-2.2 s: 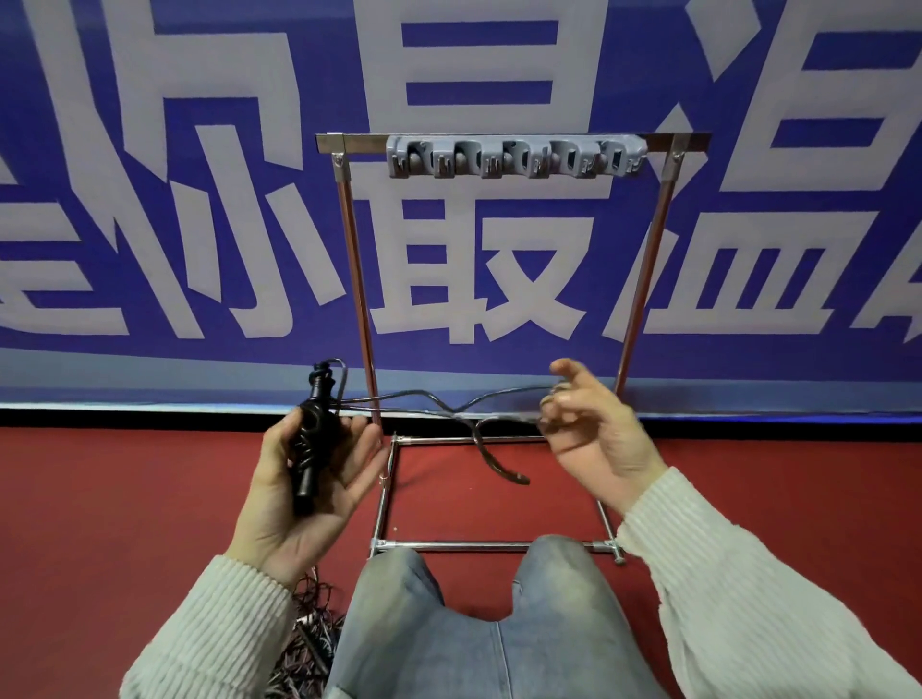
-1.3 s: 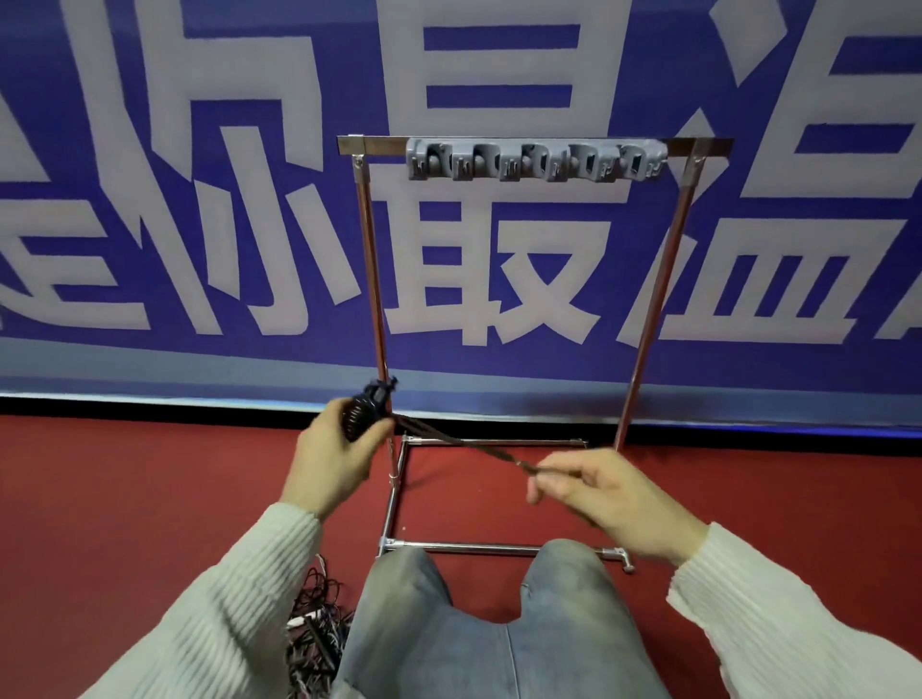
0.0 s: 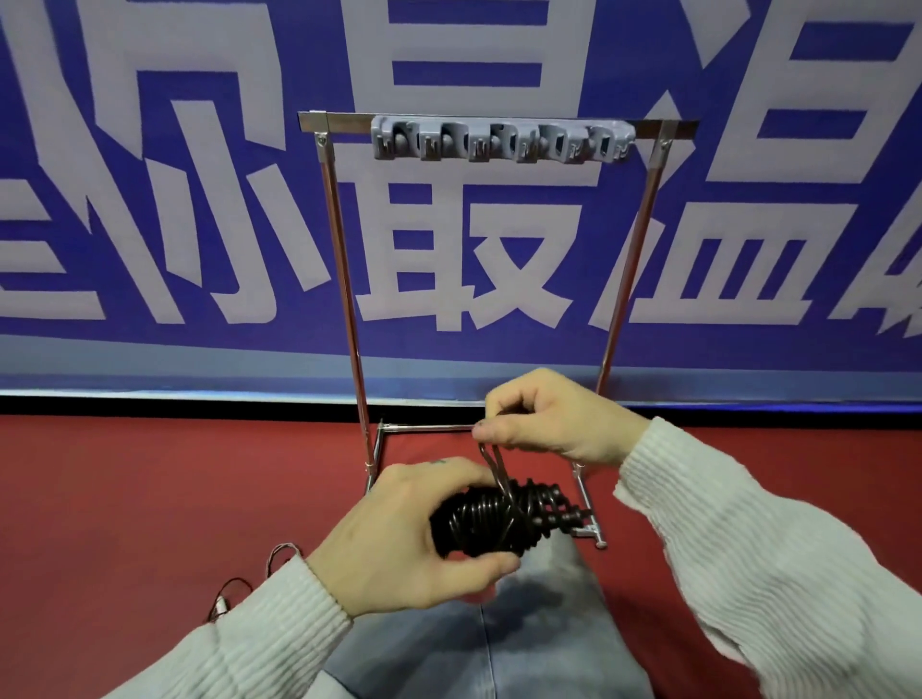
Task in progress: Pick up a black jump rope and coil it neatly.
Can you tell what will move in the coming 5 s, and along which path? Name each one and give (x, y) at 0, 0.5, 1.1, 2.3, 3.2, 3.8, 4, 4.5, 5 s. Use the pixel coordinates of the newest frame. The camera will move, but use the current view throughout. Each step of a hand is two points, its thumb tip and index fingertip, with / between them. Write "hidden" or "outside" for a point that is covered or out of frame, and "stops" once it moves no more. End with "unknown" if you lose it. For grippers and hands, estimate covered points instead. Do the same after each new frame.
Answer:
black jump rope with slim handles: (497, 520) (454, 427) (452, 444) (446, 438) (443, 439) (453, 438) (447, 431) (442, 439) (436, 439)
left hand: (515, 559)/(501, 495) (451, 429)/(430, 393) (462, 429)/(458, 425) (441, 435)/(449, 393) (429, 425)/(443, 388) (459, 446)/(457, 389) (453, 440)/(452, 392) (435, 422)/(446, 405) (424, 405)/(428, 387)
right hand: (466, 432)/(501, 449) (469, 442)/(455, 467) (478, 434)/(471, 431) (459, 422)/(450, 423) (469, 415)/(445, 418) (459, 411)/(433, 424) (473, 412)/(437, 412) (460, 415)/(429, 414) (451, 417)/(440, 406)

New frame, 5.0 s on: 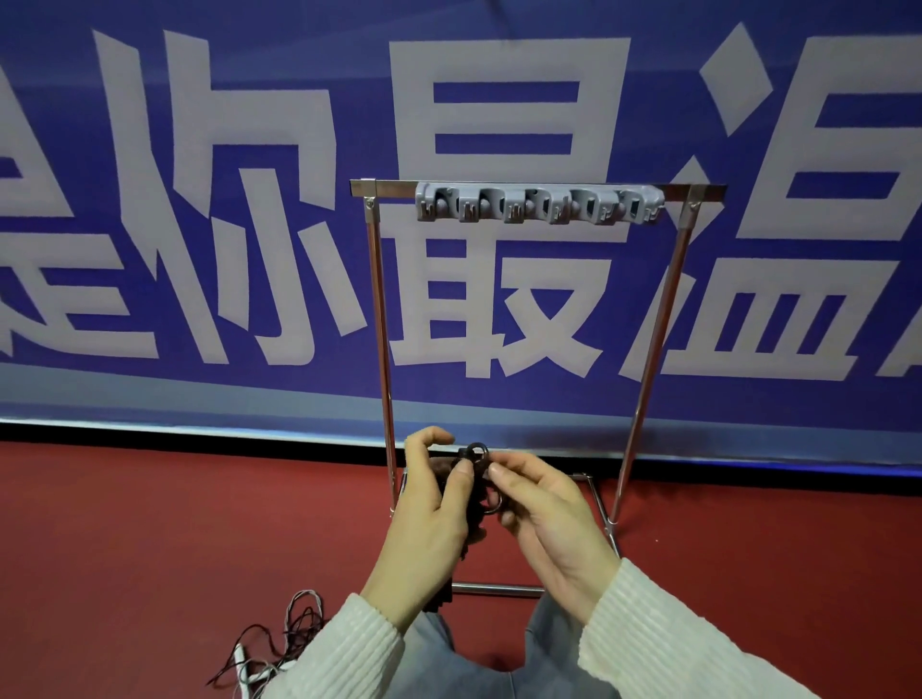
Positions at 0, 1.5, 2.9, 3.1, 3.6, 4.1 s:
black jump rope with slim handles: (473, 494) (459, 403) (412, 253) (415, 264) (431, 267) (431, 267)
left hand: (463, 460)/(468, 444) (453, 361)/(467, 367) (415, 207)/(421, 221) (419, 214)/(423, 225) (401, 233)/(403, 235) (350, 292)/(359, 300)
right hand: (488, 472)/(478, 461) (456, 346)/(450, 347) (435, 212)/(434, 209) (438, 223)/(436, 218) (443, 242)/(440, 243) (365, 305)/(361, 308)

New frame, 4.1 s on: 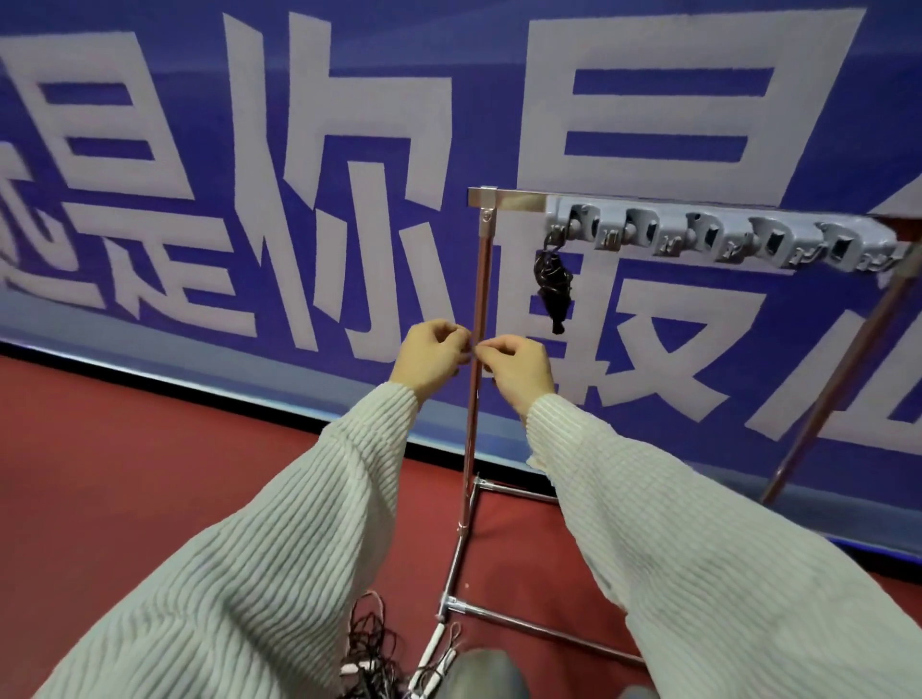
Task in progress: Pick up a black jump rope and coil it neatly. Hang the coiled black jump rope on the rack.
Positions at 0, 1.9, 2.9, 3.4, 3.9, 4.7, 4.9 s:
black jump rope with thick handles: hidden outside (396, 601) (395, 561) (433, 448) (503, 526) (541, 447)
left hand: (462, 334)/(472, 345) outside (414, 619)/(401, 592) (355, 574)/(366, 578) (354, 428)/(408, 425) (593, 452)/(590, 489) (714, 422)/(686, 423)
right hand: (476, 349)/(471, 352) (386, 643)/(384, 651) (366, 592)/(371, 602) (356, 545)/(349, 549) (383, 409)/(374, 411) (529, 532)/(526, 462) (530, 469)/(524, 496)

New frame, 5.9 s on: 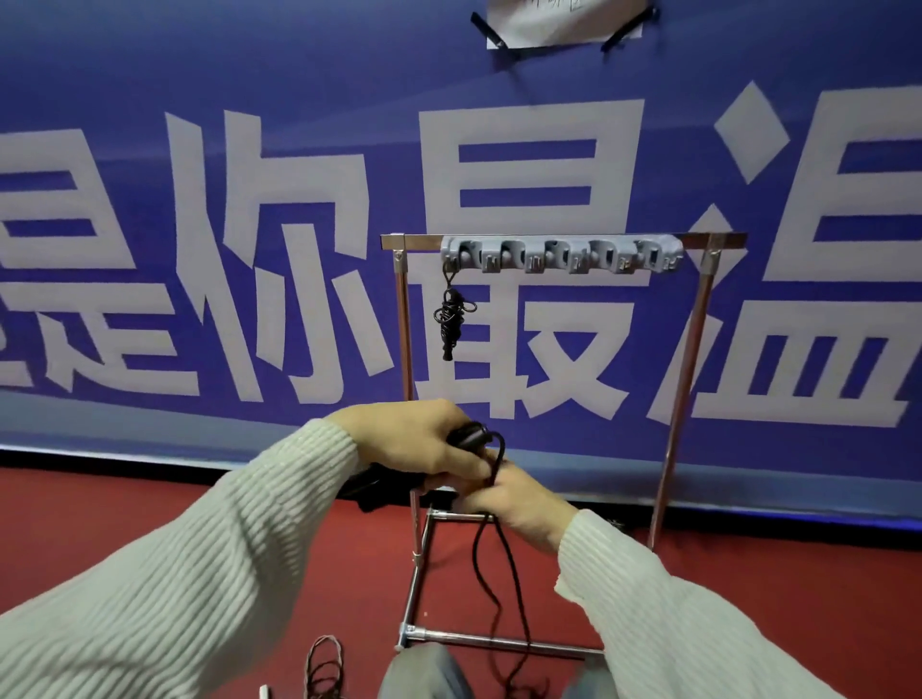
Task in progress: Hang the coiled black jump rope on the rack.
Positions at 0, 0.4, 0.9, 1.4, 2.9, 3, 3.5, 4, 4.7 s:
black jump rope with thick handles: (424, 464) (422, 457) (448, 475) (485, 446) (487, 509) (507, 510) (508, 521) (472, 451) (466, 437)
left hand: (488, 470)/(461, 473) (469, 379)/(465, 419) (465, 388)/(484, 396) (477, 382)/(474, 390) (483, 490)/(480, 475) (513, 508)/(498, 501) (506, 537)/(483, 510) (471, 452)/(458, 459) (461, 439)/(443, 450)
right hand: (448, 503)/(416, 468) (453, 438)/(441, 447) (441, 456)/(440, 445) (479, 419)/(470, 441) (475, 480)/(478, 491) (482, 460)/(482, 473) (513, 433)/(512, 438) (489, 531)/(491, 528) (493, 528)/(492, 543)

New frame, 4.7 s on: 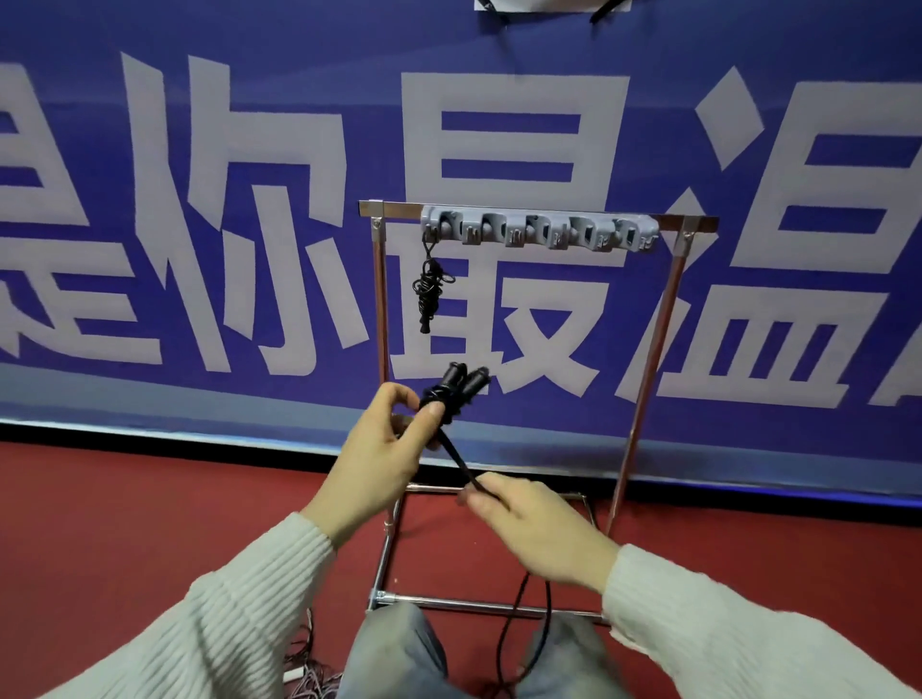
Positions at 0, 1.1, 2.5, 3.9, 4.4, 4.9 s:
black jump rope with thick handles: (444, 402) (486, 465) (483, 444) (501, 533) (420, 414) (459, 463)
left hand: (439, 404)/(421, 414) (476, 493)/(486, 484) (469, 435)/(471, 464) (474, 495)/(462, 512) (385, 384)/(388, 423) (434, 400)/(436, 451)
right hand: (467, 489)/(466, 504) (493, 444)/(475, 443) (499, 414)/(461, 435) (484, 463)/(493, 450) (490, 532)/(493, 516) (510, 461)/(507, 502)

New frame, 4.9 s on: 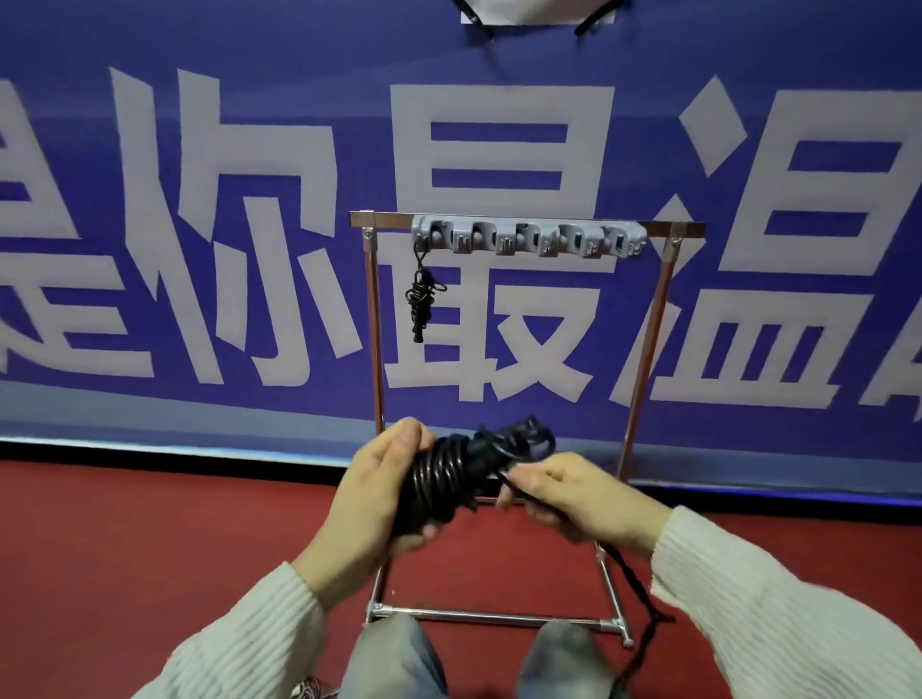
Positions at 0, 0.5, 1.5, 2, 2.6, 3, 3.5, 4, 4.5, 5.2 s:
black jump rope with thick handles: (451, 473) (479, 559) (458, 542) (446, 469) (475, 493) (471, 521) (480, 530) (478, 532) (474, 536) (470, 524)
left hand: (424, 410)/(427, 461) (472, 511)/(476, 525) (465, 488)/(478, 518) (434, 441)/(426, 453) (456, 450)/(467, 479) (456, 484)/(471, 519) (486, 521)/(485, 510) (485, 500)/(474, 491) (467, 506)/(478, 500) (459, 483)/(473, 487)
right hand: (502, 469)/(500, 511) (508, 463)/(513, 469) (500, 491)/(514, 500) (486, 518)/(480, 516) (488, 474)/(493, 496) (486, 559)/(503, 549) (488, 556)/(504, 559) (483, 518)/(483, 517) (496, 492)/(486, 519) (491, 487)/(470, 481)

